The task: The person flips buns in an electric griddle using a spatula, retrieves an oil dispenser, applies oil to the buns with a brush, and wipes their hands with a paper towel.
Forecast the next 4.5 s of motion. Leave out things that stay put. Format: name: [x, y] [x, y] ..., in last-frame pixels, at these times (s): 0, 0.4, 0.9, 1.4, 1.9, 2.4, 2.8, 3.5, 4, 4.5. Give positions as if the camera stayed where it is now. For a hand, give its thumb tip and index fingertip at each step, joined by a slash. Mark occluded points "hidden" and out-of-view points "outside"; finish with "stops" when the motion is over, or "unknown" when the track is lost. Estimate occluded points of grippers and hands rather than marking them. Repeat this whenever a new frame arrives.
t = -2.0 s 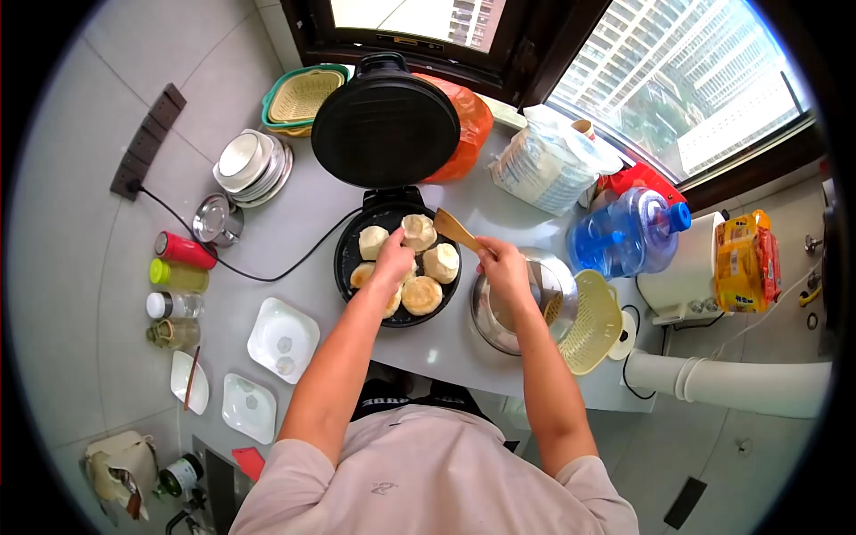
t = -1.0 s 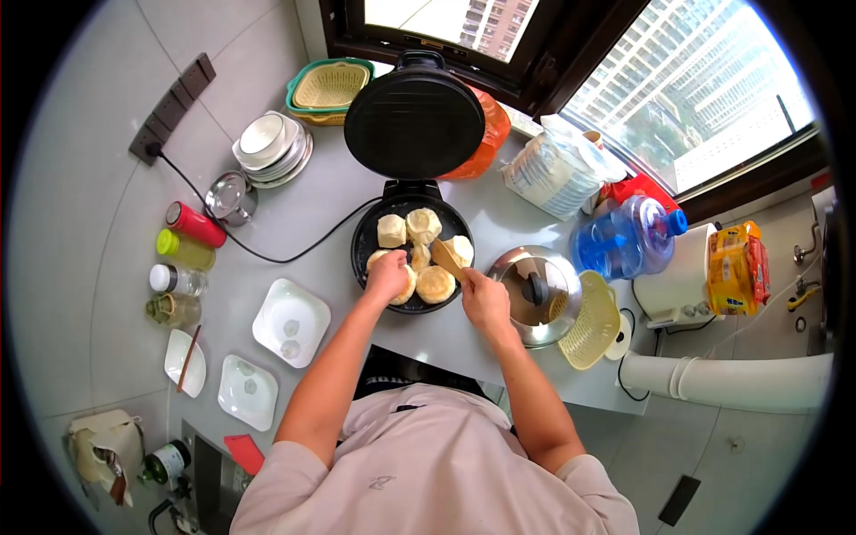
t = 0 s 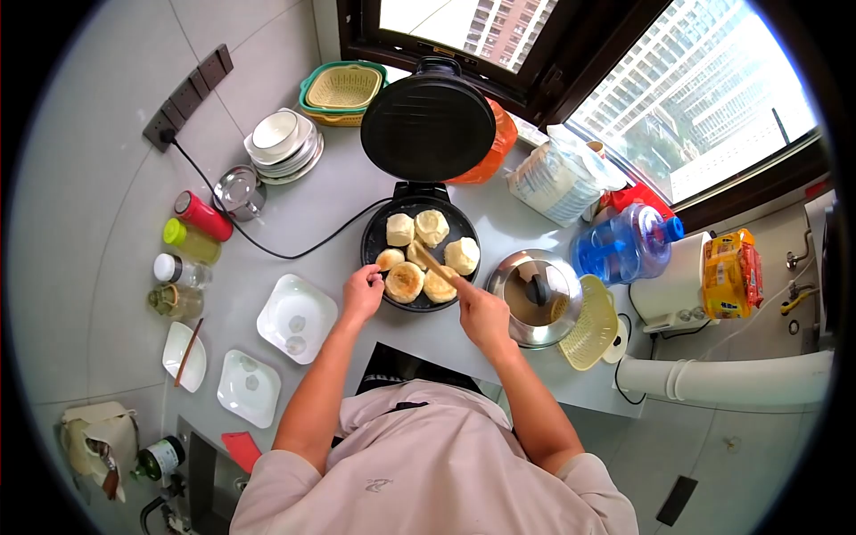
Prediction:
wooden spatula: [433, 265] [433, 264] [423, 261] [422, 255] [424, 255] [435, 299] [431, 279] [476, 291] [470, 296] [494, 270]
flat browned bun: [440, 285] [440, 285] [440, 285] [440, 285] [440, 285] [440, 285] [440, 285] [440, 285] [431, 273] [428, 268]
left hand: [381, 278]/[379, 267] [375, 279]/[374, 268] [376, 264]/[379, 260] [370, 267]/[368, 254] [385, 286]/[381, 272] [386, 281]/[392, 276] [360, 289]/[362, 270] [397, 291]/[402, 277] [419, 301]/[419, 284] [424, 285]/[426, 266]
right hand: [465, 294]/[462, 277] [462, 292]/[454, 276] [445, 276]/[443, 264] [451, 280]/[449, 267] [452, 284]/[445, 267] [453, 322]/[452, 312] [451, 316]/[452, 301] [488, 321]/[490, 307] [484, 322]/[485, 309] [507, 299]/[508, 285]

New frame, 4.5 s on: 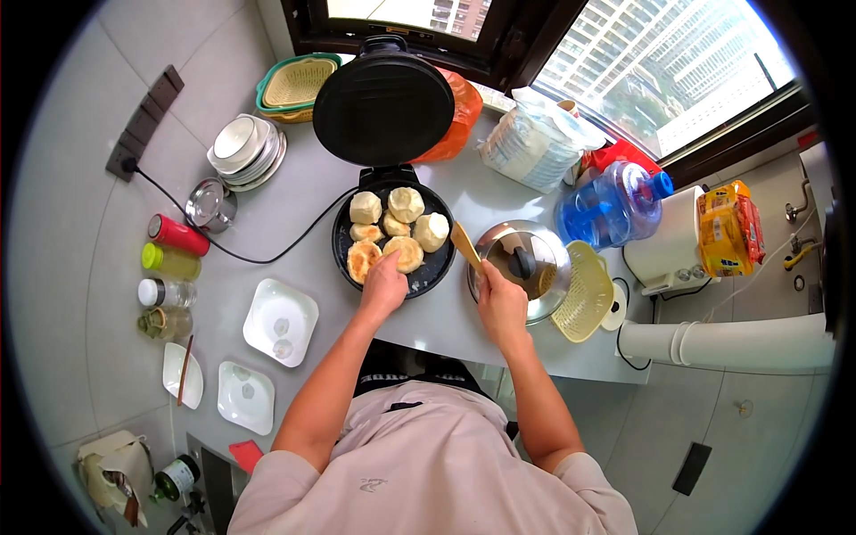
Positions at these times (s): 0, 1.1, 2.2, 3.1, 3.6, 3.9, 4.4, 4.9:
wooden spatula: [467, 249] [429, 249] [442, 268] [453, 264] [426, 263] [455, 252] [463, 232] [471, 231]
left hand: [397, 272]/[398, 252] [391, 283]/[395, 276] [386, 292]/[389, 277] [385, 294]/[382, 274] [380, 293]/[379, 275] [382, 289]/[383, 273] [409, 246]/[409, 235] [419, 240]/[426, 223]
right hand: [484, 278]/[483, 263] [457, 281]/[449, 263] [468, 289]/[466, 276] [477, 292]/[473, 278] [455, 293]/[449, 277] [476, 283]/[476, 267] [482, 260]/[481, 246] [489, 267]/[489, 249]

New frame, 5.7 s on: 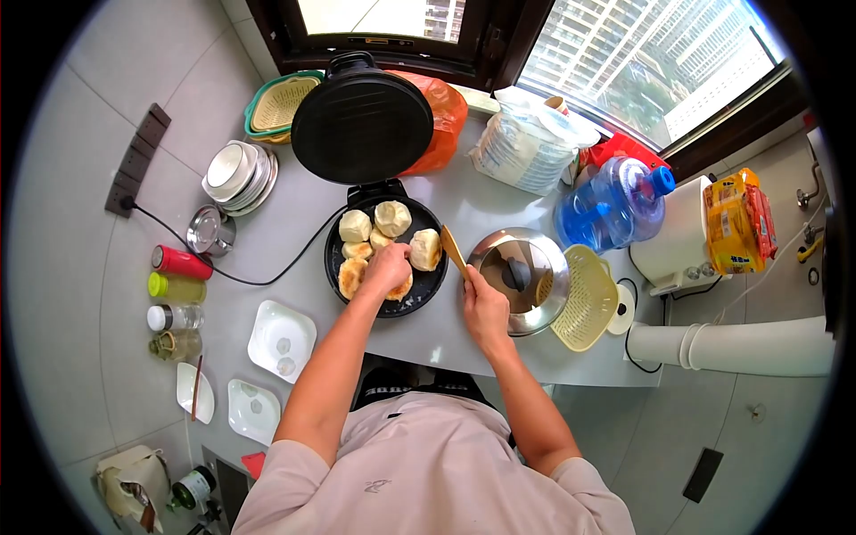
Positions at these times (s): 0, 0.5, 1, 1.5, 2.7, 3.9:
wooden spatula: [455, 253] [439, 240] [404, 223] [397, 231] [396, 227] [364, 238]
plump pleated white bun: [392, 218] [392, 218] [392, 218] [404, 226] stops
left hand: [401, 264]/[410, 251] [367, 266]/[370, 254] [365, 267]/[367, 256] [365, 267]/[367, 253] [345, 296]/[346, 281] [333, 290]/[334, 277]
right hand: [469, 284]/[470, 268] [467, 272]/[465, 256] [441, 252]/[426, 235] [433, 256]/[421, 237] [433, 251]/[418, 233] [413, 258]/[388, 242]

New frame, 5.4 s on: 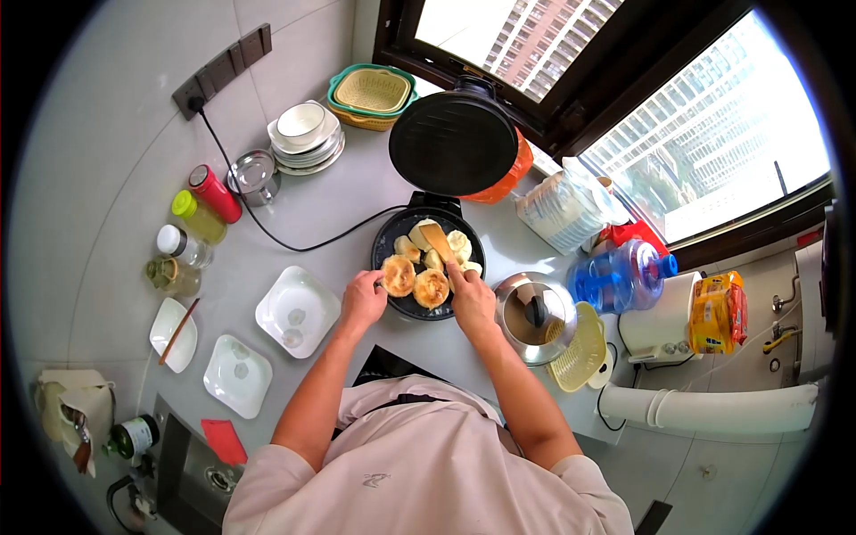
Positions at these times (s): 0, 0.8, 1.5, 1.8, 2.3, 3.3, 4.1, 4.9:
wooden spatula: [440, 245] [478, 260] [466, 269] [454, 277] [417, 286] [419, 298] [399, 281] [445, 311]
left hand: [379, 286]/[383, 274] [391, 314]/[393, 299] [401, 324]/[402, 308] [383, 312]/[386, 299] [366, 320]/[370, 305] [372, 332]/[375, 319] [338, 341]/[339, 325] [382, 353]/[381, 339]
right hand: [462, 288]/[453, 264] [496, 301]/[494, 284] [487, 300]/[484, 285] [477, 308]/[471, 292] [442, 319]/[438, 304] [442, 331]/[440, 317] [413, 323]/[413, 304] [468, 348]/[465, 331]

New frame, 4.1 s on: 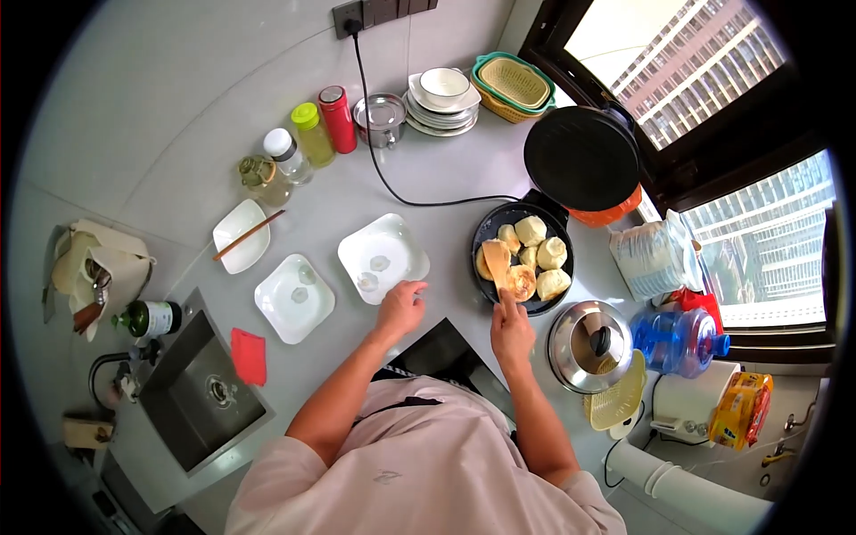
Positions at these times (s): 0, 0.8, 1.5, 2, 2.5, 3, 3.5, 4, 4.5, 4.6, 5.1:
wooden spatula: [499, 265] [530, 309] [533, 306] [530, 298] [491, 284] [372, 252] [360, 280] stops
left hand: [418, 299]/[425, 285] [455, 326]/[459, 313] [464, 314]/[471, 299] [462, 308]/[469, 293] [438, 307]/[444, 292] [353, 343]/[349, 329] [250, 462]/[241, 451] outside outside outside [126, 522]/[122, 519]
right hand: [499, 308]/[505, 290] [535, 351]/[540, 333] [536, 346]/[542, 328] [533, 339]/[538, 321] [500, 329]/[504, 307] [389, 291]/[386, 267] [287, 398]/[281, 378] [203, 507]/[199, 501] outside outside [124, 508]/[123, 505]

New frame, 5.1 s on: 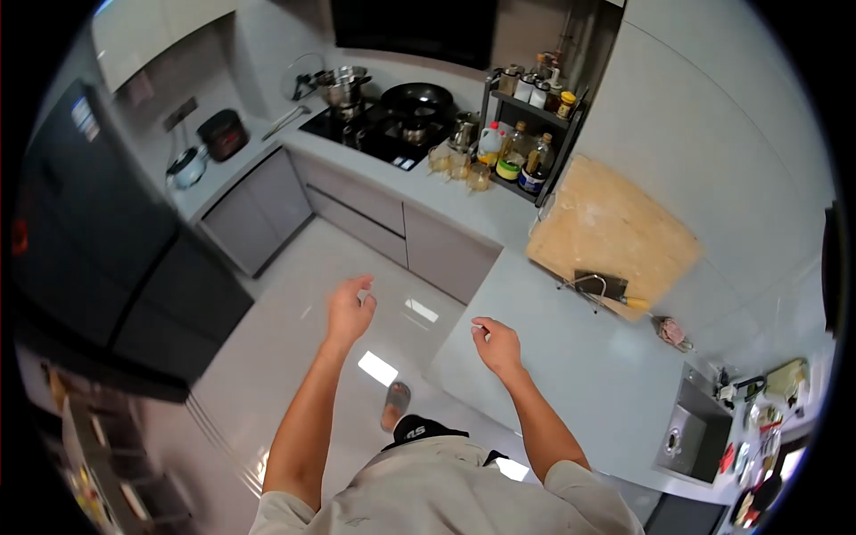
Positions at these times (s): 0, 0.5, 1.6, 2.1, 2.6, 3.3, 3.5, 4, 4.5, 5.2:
glass oil jar: hidden [534, 69] [547, 75] [546, 42] [533, 110] outside outside outside hidden hidden
cream lid with oil brush: hidden [538, 59] [547, 59] [546, 21] [533, 73] outside outside hidden hidden hidden
left hand: [370, 296]/[370, 278] [439, 151]/[444, 141] [534, 68]/[539, 63] [542, 64]/[540, 46] [542, 160]/[554, 140] [556, 532]/[591, 523] outside outside unknown
right hand: [477, 330]/[476, 321] [491, 194]/[495, 188] [551, 71]/[562, 75] [556, 33]/[564, 38] [549, 106]/[554, 116] outside outside unknown

